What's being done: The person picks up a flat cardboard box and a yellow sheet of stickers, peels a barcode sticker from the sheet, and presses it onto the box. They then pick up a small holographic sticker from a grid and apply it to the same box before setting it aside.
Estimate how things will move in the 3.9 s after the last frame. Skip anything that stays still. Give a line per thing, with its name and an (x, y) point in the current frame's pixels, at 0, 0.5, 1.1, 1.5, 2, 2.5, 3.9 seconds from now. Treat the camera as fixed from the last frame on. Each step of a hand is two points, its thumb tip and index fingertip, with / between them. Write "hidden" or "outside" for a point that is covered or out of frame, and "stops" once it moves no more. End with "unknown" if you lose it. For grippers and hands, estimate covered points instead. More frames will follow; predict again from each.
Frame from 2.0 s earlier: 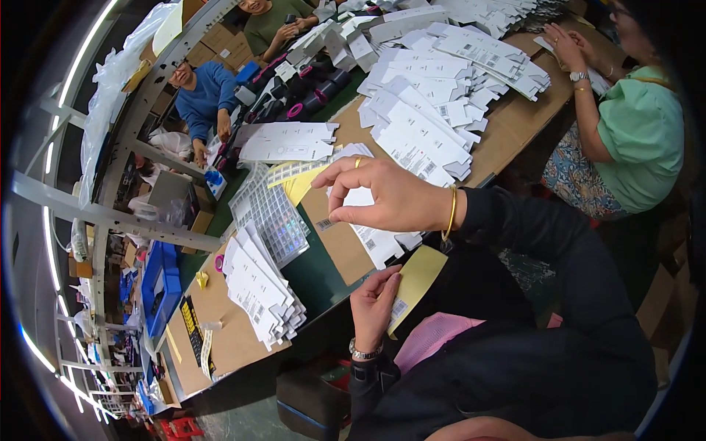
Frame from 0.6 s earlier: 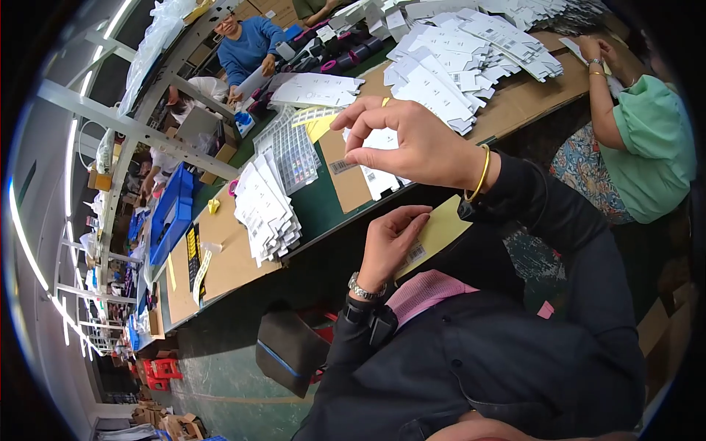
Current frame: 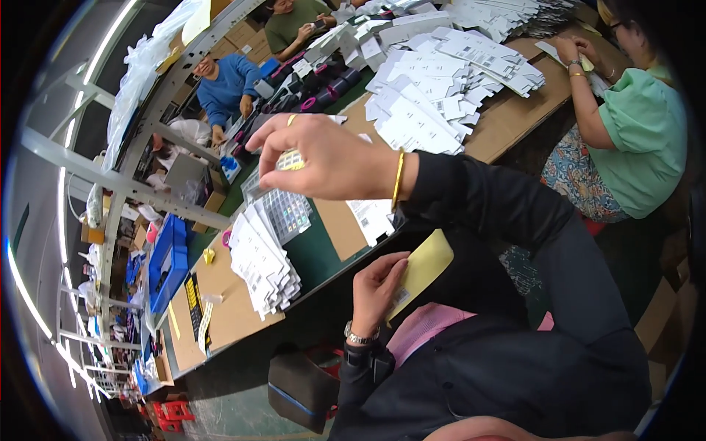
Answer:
yellow barcode sticker sheet: (420, 270) (410, 264) (407, 269) (417, 272) (419, 273) (415, 270) (389, 254)
small barcode sticker: (257, 191) (283, 183) (352, 195) (366, 207) (379, 201) (380, 198) (384, 193)
left hand: (404, 263)/(407, 255) (391, 257)/(394, 250) (398, 256)/(399, 250) (406, 260)/(408, 253) (407, 262)/(409, 256) (403, 261)/(405, 256) (375, 242)/(366, 238)
right hand: (270, 183)/(274, 175) (293, 181)/(298, 176) (363, 193)/(363, 190) (377, 202)/(377, 201) (388, 199)/(391, 196) (389, 196)/(390, 194) (391, 189)/(390, 187)

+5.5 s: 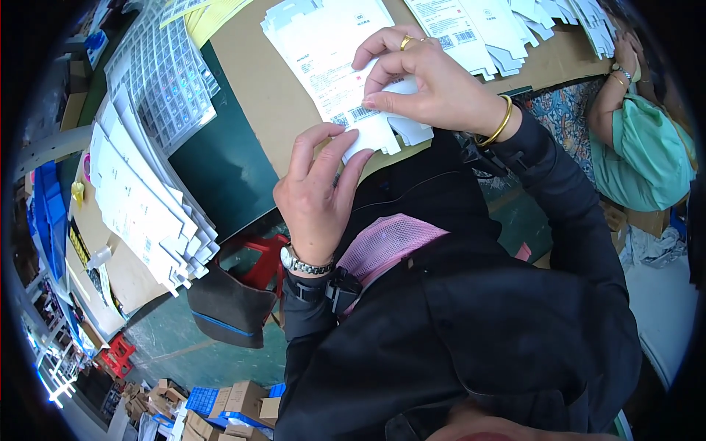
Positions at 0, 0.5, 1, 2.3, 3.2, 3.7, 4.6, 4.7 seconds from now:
small barcode sticker: (363, 111) (363, 112) (362, 113) (359, 116) (347, 112) (343, 117) (352, 110) (353, 109)
right hand: (372, 101)/(379, 95) (371, 102)/(378, 96) (370, 106)/(378, 100) (372, 113)/(386, 106) (347, 112)/(354, 80) (347, 113)/(353, 81) (354, 109)/(350, 86) (355, 107)/(349, 86)

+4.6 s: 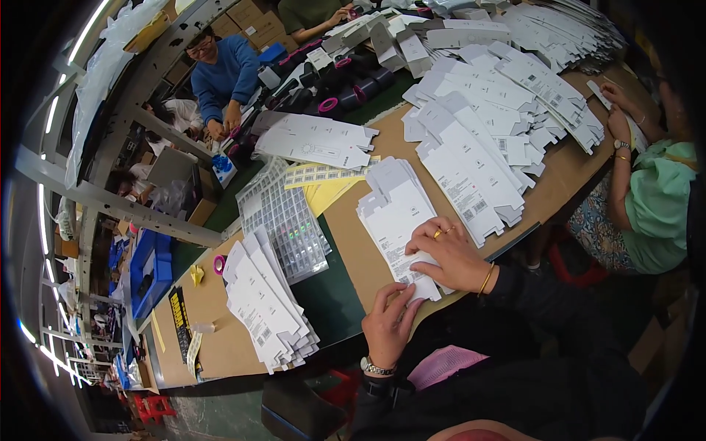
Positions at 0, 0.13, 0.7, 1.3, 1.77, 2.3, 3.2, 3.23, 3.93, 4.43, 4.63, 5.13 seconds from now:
yellow barcode sticker sheet: (430, 308) (431, 307) (426, 312) (420, 314) (415, 321) (444, 338) (450, 330) (449, 326) (441, 316) (436, 310) (440, 299) (439, 308)
small barcode sticker: (415, 271) (415, 271) (416, 274) (409, 268) (322, 212) (468, 193) hidden hidden hidden hidden hidden hidden
flat white cardboard box: (403, 228) (403, 228) (403, 228) (406, 234) (300, 161) (459, 164) (460, 186) stops
small barcode sticker: hidden hidden hidden hidden hidden hidden hidden hidden (421, 322) (429, 311) stops
left hand: (419, 300)/(413, 286) (419, 301)/(412, 288) (409, 300)/(391, 283) (401, 299)/(386, 282) (390, 308)/(384, 292) (441, 329)/(443, 314) (427, 325)/(423, 314) (422, 314)/(417, 301) (418, 307)/(411, 284) (423, 299)/(402, 272) stops
right hand: (416, 270)/(413, 255) (417, 269)/(413, 255) (454, 270)/(459, 243) (441, 268)/(439, 238) (391, 197)/(376, 153) (507, 191)/(504, 167) (458, 325)/(442, 309) (462, 316)/(447, 298) (461, 291)/(452, 279) (438, 311)/(436, 301) stops

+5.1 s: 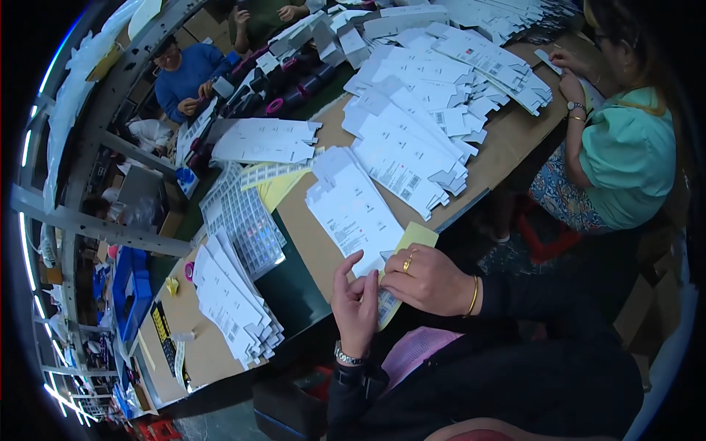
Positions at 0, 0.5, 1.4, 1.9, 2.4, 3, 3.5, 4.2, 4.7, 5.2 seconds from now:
yellow barcode sticker sheet: (393, 284) (395, 290) (398, 306) (384, 309) (390, 301) (390, 300) (386, 296) stops
small barcode sticker: (383, 288) (382, 286) (382, 255) (393, 218) (386, 221) (369, 228) (359, 250) stops
left hand: (374, 277)/(357, 255) (374, 278)/(360, 258) (378, 292)/(377, 280) (374, 291)/(372, 282) (375, 290)/(373, 283) (374, 302)/(368, 297) (372, 285)/(366, 274) (374, 282)/(367, 268) stops
right hand: (392, 290)/(391, 281) (396, 296)/(393, 288) (397, 258)/(398, 250) (403, 221)/(406, 218) (398, 223)/(400, 219) (383, 220)/(382, 216) (369, 244)/(373, 242) (372, 247)/(376, 244) unknown

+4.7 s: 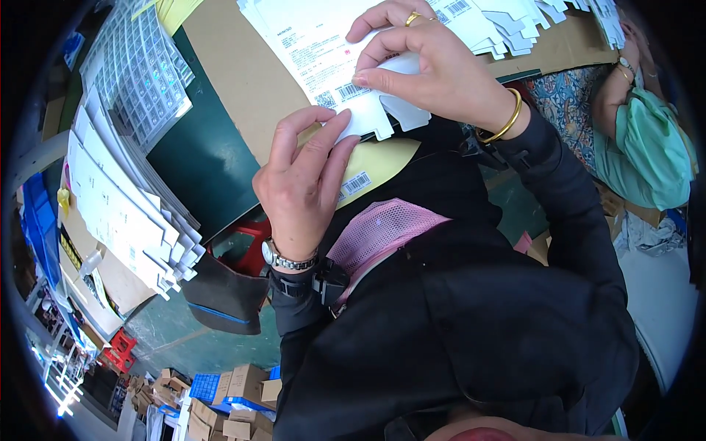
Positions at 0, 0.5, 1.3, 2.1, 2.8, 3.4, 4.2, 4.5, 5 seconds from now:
yellow barcode sticker sheet: (374, 165) (374, 165) (374, 167) (361, 167) (341, 165) (391, 222) (451, 48) (451, 22) (434, 12)
small barcode sticker: (351, 90) (352, 91) (351, 90) (342, 90) (342, 90) outside (449, 9) outside outside
flat white cardboard box: (331, 51) (331, 51) (331, 51) (331, 51) (330, 31) outside outside outside outside
pile of flat white boxes: (494, 22) (494, 22) (494, 22) (494, 22) (494, 22) (494, 22) outside outside outside
left hand: (350, 142)/(344, 119) (350, 142)/(343, 119) (350, 142)/(346, 110) (335, 137)/(305, 105) (315, 128)/(293, 106) (379, 133)/(346, 79) outside outside outside

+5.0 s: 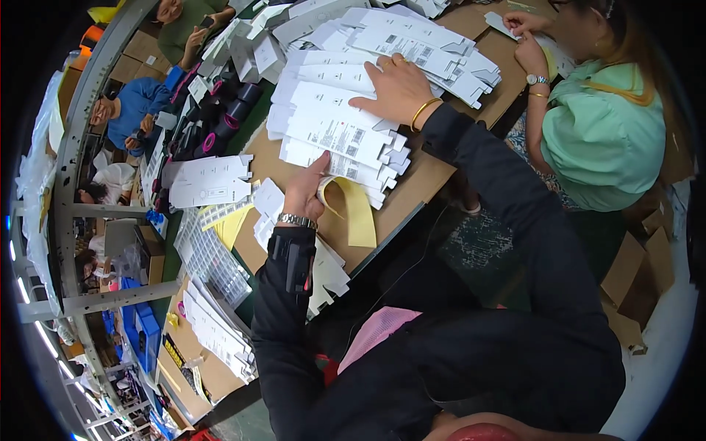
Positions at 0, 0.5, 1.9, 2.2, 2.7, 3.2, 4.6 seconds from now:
yellow barcode sticker sheet: (352, 198) (349, 182) (373, 164) (369, 163) (359, 164) (364, 162) (329, 300)
small barcode sticker: (356, 137) (362, 116) (379, 105) (377, 106) hidden hidden hidden
flat white cardboard box: (336, 123) (343, 101) (358, 89) (357, 89) (357, 85) (359, 77) hidden
pile of flat white boxes: (336, 119) (343, 99) (361, 80) (361, 79) (358, 75) (358, 69) (380, 128)
left hand: (323, 149)/(328, 155) (320, 118)/(327, 129) (350, 93)/(352, 108) (352, 95)/(358, 109) (321, 97)/(344, 104) (334, 102)/(351, 117) (313, 288)/(316, 278)
right hand: (355, 100)/(371, 67) (362, 85)/(376, 76) (383, 73)/(383, 49) (394, 72)/(386, 58) (374, 130)/(359, 95) (373, 123)/(358, 85) (331, 276)/(309, 261)

